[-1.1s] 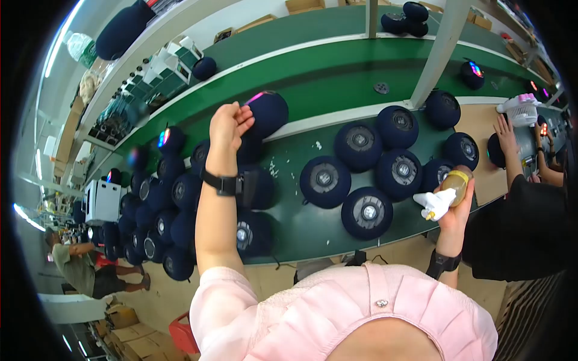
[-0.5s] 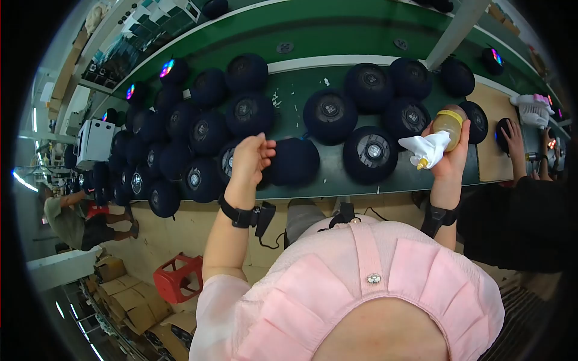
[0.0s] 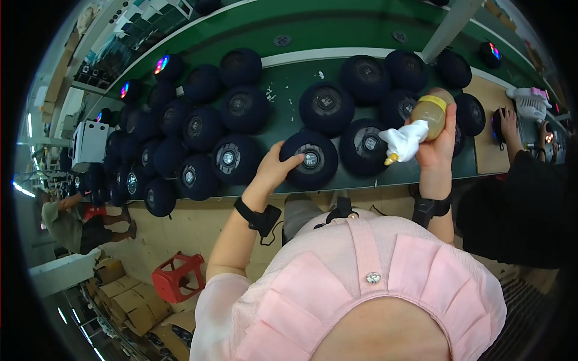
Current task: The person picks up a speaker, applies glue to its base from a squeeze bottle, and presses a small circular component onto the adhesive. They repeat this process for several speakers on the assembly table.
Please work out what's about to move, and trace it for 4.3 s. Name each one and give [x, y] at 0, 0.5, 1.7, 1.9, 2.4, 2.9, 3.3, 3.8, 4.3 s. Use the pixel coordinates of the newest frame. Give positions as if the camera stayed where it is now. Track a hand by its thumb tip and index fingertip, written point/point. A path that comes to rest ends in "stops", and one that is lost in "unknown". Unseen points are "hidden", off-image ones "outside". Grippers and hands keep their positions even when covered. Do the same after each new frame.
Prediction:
amber glue squeeze bottle with white cloth on nozzle: [424, 120] [383, 100] [336, 100] [332, 100] [343, 104] [393, 101] [388, 100] [358, 94] [337, 102]
left hand: [301, 157]/[285, 141] [297, 149]/[296, 144] [285, 151]/[278, 147] [285, 151]/[278, 147] [287, 152]/[280, 146] [313, 146]/[318, 135] [301, 146]/[311, 136] [289, 146]/[283, 136] [289, 146]/[282, 138]
right hand: [454, 106]/[431, 97] [410, 85]/[390, 80] [336, 90]/[345, 79] [330, 94]/[342, 81] [344, 96]/[352, 84] [418, 89]/[400, 84] [415, 88]/[398, 82] [378, 80]/[364, 76] [335, 97]/[347, 81]

